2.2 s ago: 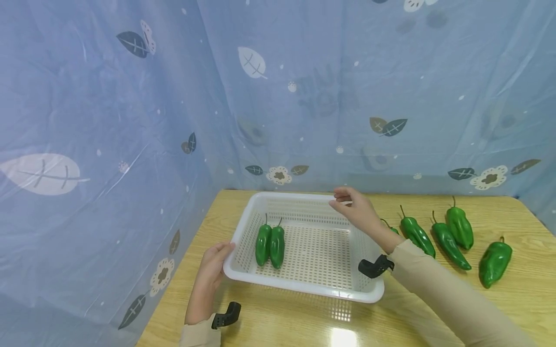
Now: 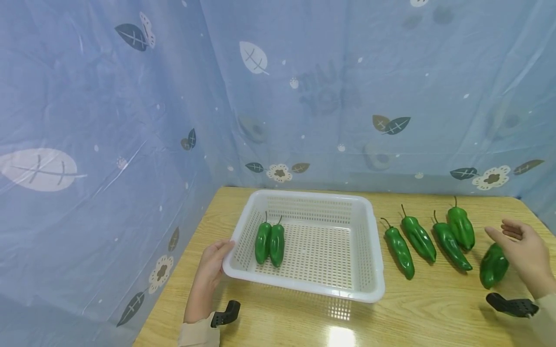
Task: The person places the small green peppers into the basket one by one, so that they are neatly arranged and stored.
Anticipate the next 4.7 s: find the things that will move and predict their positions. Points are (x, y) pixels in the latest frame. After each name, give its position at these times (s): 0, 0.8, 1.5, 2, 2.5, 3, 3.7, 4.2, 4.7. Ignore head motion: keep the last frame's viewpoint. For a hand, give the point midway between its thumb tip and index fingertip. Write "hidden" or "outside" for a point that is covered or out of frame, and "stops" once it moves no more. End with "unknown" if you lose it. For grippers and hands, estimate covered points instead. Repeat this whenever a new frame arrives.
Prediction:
green pepper: (493, 265) (496, 264) (495, 262) (493, 262) (493, 261) (488, 249) (464, 234) (446, 230) (432, 225)
right hand: (504, 225) (511, 242) (502, 241) (502, 243) (504, 241) (497, 229) (464, 211) (446, 206) (430, 202)

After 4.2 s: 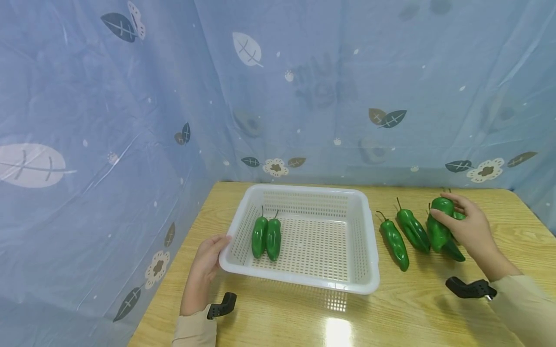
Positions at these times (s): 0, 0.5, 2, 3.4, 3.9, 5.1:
green pepper: (440, 224) (425, 220) (371, 201) (309, 207) (297, 215) (290, 234)
right hand: (440, 200) (425, 195) (369, 180) (305, 189) (292, 198) (282, 220)

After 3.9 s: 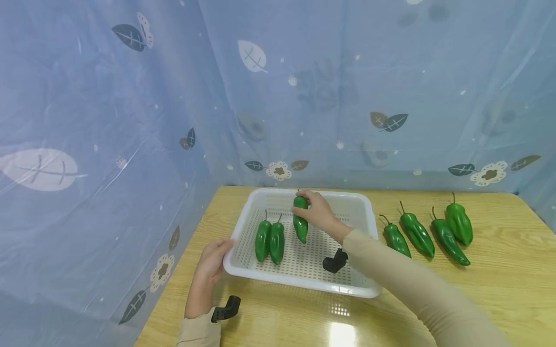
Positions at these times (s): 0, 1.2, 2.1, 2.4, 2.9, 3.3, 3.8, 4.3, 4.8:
green pepper: (301, 218) (293, 238) (290, 243) stops
right hand: (295, 201) (285, 224) (283, 229) (283, 228) (283, 230) (284, 228) (289, 214) (303, 196) (325, 182)

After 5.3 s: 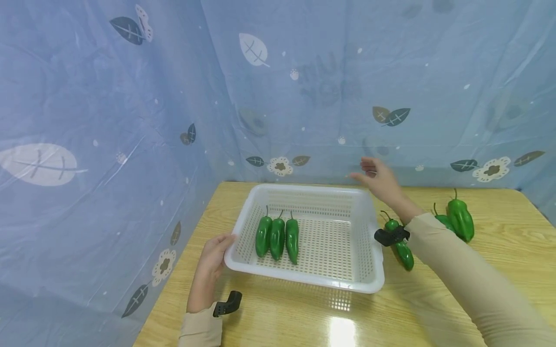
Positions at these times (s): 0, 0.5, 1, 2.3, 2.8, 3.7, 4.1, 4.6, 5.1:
lighter green pepper: (461, 219) (461, 219) (461, 219) (465, 219) (465, 219) (467, 216) (468, 212) (449, 203) (427, 196)
right hand: (359, 166) (402, 166) (451, 176) (463, 200) (461, 204) (466, 200) (465, 192) (444, 184) (425, 179)

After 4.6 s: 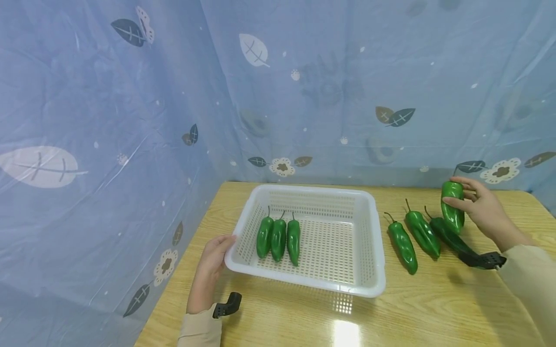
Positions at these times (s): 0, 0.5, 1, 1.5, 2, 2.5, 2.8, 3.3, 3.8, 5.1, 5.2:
lighter green pepper: (453, 206) (430, 199) (407, 199) (385, 197) (362, 199) (338, 205) (329, 209) (315, 218) (311, 225) (307, 240) (307, 239)
right hand: (449, 186) (429, 181) (406, 179) (381, 177) (357, 181) (333, 189) (323, 194) (308, 203) (303, 210) (302, 227) (301, 227)

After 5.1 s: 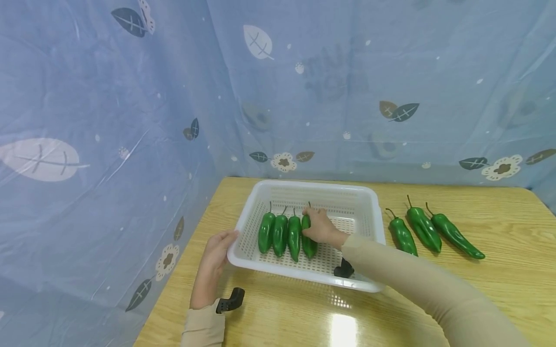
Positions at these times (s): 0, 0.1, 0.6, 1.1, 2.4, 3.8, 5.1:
right hand: (304, 223) (304, 224) (303, 226) (304, 225) (310, 208) (397, 179) (438, 220)

